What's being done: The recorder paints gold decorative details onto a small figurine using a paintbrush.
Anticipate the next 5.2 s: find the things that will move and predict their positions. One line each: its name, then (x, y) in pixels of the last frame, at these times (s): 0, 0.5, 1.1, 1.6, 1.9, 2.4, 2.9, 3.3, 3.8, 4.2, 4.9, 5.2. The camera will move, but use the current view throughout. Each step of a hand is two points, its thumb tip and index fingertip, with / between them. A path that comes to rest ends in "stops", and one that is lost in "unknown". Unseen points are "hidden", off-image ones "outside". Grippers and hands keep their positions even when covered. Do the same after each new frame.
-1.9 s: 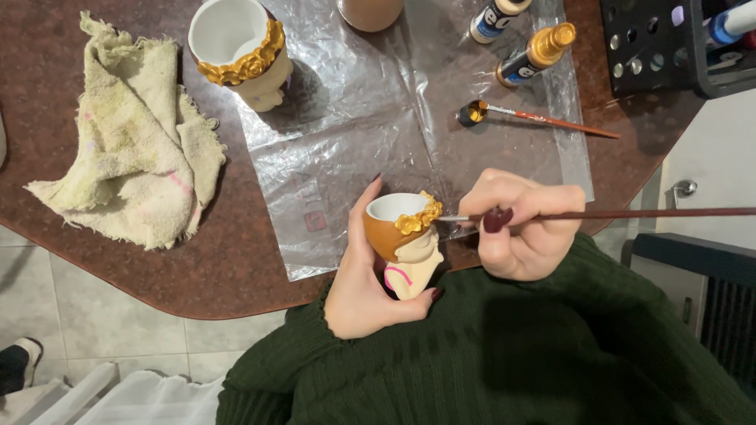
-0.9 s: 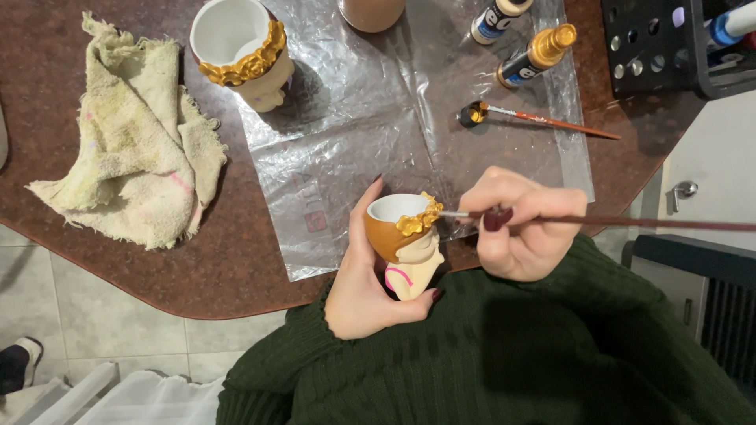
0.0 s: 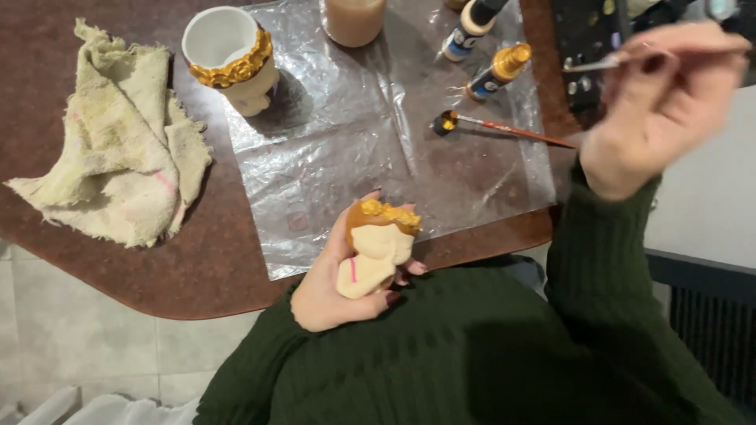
small brown-haired figurine pot with pink top: (378, 246) (383, 249) (387, 243) (383, 258) stops
long thin maroon paintbrush: (673, 54) (599, 17) (639, 37) (534, 181) (531, 204) (505, 157) (499, 156) (500, 158) (498, 157) (527, 233) stops
left hand: (389, 295)/(375, 193) (395, 297)/(377, 196) (399, 294)/(378, 193) (378, 318)/(388, 218) (378, 327)/(394, 226) stops
right hand: (670, 52)/(669, 42) (564, 15)/(573, 23) (641, 26)/(639, 23) (478, 200)/(480, 188) (450, 234)/(456, 217) (440, 212)/(449, 200) (433, 213)/(442, 202) (436, 212)/(442, 202) (434, 212)/(441, 202) (435, 242)/(441, 227) stops

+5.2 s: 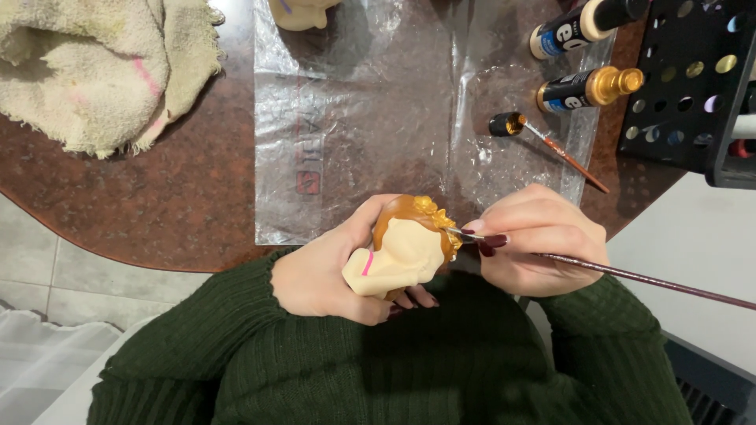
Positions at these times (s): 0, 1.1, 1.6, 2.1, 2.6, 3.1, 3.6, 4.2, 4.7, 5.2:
long thin maroon paintbrush: (605, 269) (606, 267) (681, 161) outside (713, 73) (617, 230) (603, 192) (600, 183) stops
left hand: (386, 315)/(423, 205) (386, 316)/(422, 206) (382, 316)/(418, 210) (411, 317)/(434, 202) (414, 313)/(425, 208) (406, 310)/(428, 218) (405, 310)/(429, 219) (399, 308)/(428, 220) (403, 315)/(427, 220) (405, 318)/(428, 219)
right hand: (480, 245)/(510, 235) (480, 239)/(507, 235) (681, 158)/(707, 158) (684, 55)/(685, 72) (677, 55)/(681, 68) (544, 238)/(548, 224) (511, 220)/(510, 220) (507, 215)/(502, 218) stops

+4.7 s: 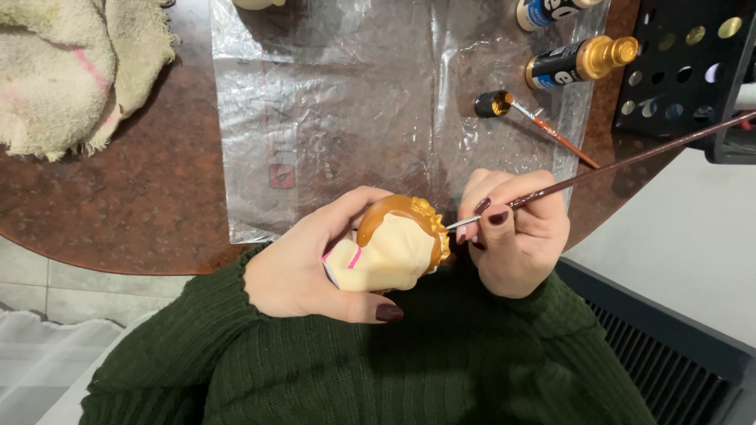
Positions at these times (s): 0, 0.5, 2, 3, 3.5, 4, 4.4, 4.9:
long thin maroon paintbrush: (600, 171) (602, 170) (603, 170) (616, 236) (570, 306) (570, 294) (577, 299) (588, 310)
left hand: (386, 317)/(412, 212) (389, 321)/(413, 212) (390, 320)/(412, 210) (393, 338)/(415, 213) (406, 334)/(410, 205) stops
right hand: (496, 209)/(492, 210) (494, 209)/(494, 210) (498, 209)/(497, 213) (509, 236)/(516, 226) (490, 267)/(504, 257) (472, 269)/(486, 246) (470, 265)/(484, 246) (466, 269)/(482, 253)

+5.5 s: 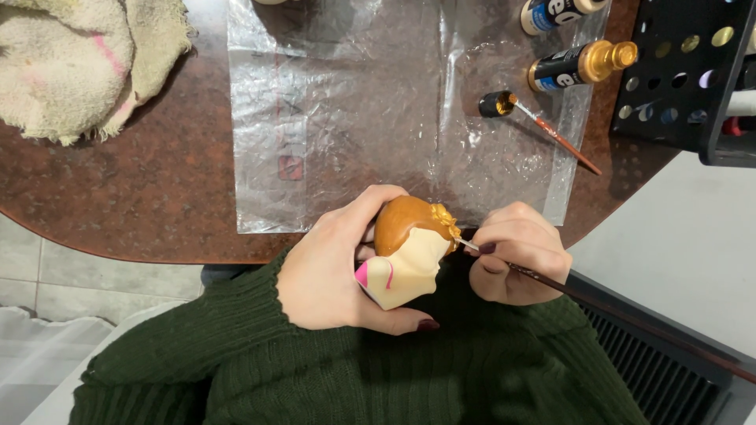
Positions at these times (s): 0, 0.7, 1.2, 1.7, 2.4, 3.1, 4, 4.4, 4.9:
small brown-haired figurine pot with pink top: (408, 249) (406, 249) (407, 249) (407, 250) (406, 250) (405, 251) (398, 232) stops
long thin maroon paintbrush: (600, 307) (599, 308) (599, 313) (601, 313) (601, 313) (601, 300) outside outside outside
left hand: (421, 325)/(416, 204) (422, 326)/(415, 202) (421, 328)/(417, 205) (421, 326)/(417, 206) (421, 327)/(416, 205) (421, 328)/(416, 207) (384, 295)/(414, 194) stops
right hand: (476, 262)/(490, 250) (478, 265)/(495, 249) (478, 264)/(496, 256) (480, 261)/(497, 258) (477, 266)/(495, 260) (495, 255)/(502, 251) (739, 21)/(738, 35) outside/(703, 26) (730, 19)/(729, 35)

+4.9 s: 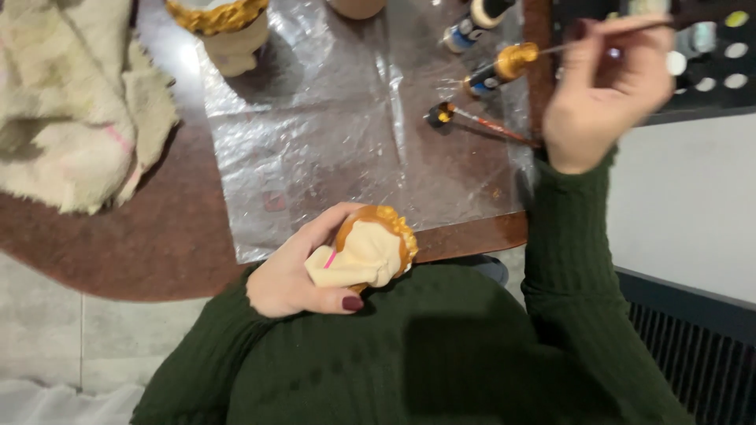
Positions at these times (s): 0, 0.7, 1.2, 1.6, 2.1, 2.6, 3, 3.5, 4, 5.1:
small brown-haired figurine pot with pink top: (365, 248) (355, 240) stops
long thin maroon paintbrush: (626, 33) (520, 258) (499, 279) (498, 279) (494, 279) (495, 282) (497, 284) (499, 286) stops
left hand: (357, 306)/(377, 216) (379, 298)/(350, 200) stops
right hand: (592, 27)/(599, 38) (452, 231)/(477, 222) (420, 236)/(439, 232) (419, 235)/(434, 230) (419, 235)/(437, 229) (417, 236)/(441, 229) (413, 237)/(436, 234) (417, 234)/(439, 233) (419, 237)/(438, 237) (418, 242)/(442, 240)

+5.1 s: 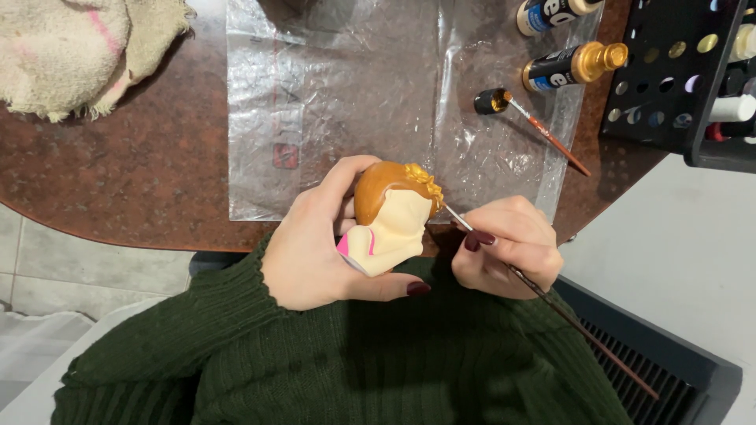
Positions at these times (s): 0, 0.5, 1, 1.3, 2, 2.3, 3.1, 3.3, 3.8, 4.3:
long thin maroon paintbrush: (549, 300) (552, 304) (549, 303) (549, 303) (549, 302) (550, 302) outside outside outside (583, 288)
right hand: (457, 229)/(496, 234) (457, 232)/(499, 238) (455, 230)/(499, 235) (459, 230)/(501, 238) (459, 234)/(497, 240) (462, 236)/(501, 242) (708, 33)/(690, 41) (699, 31)/(683, 35) (691, 33)/(675, 36) (497, 230)/(533, 230)

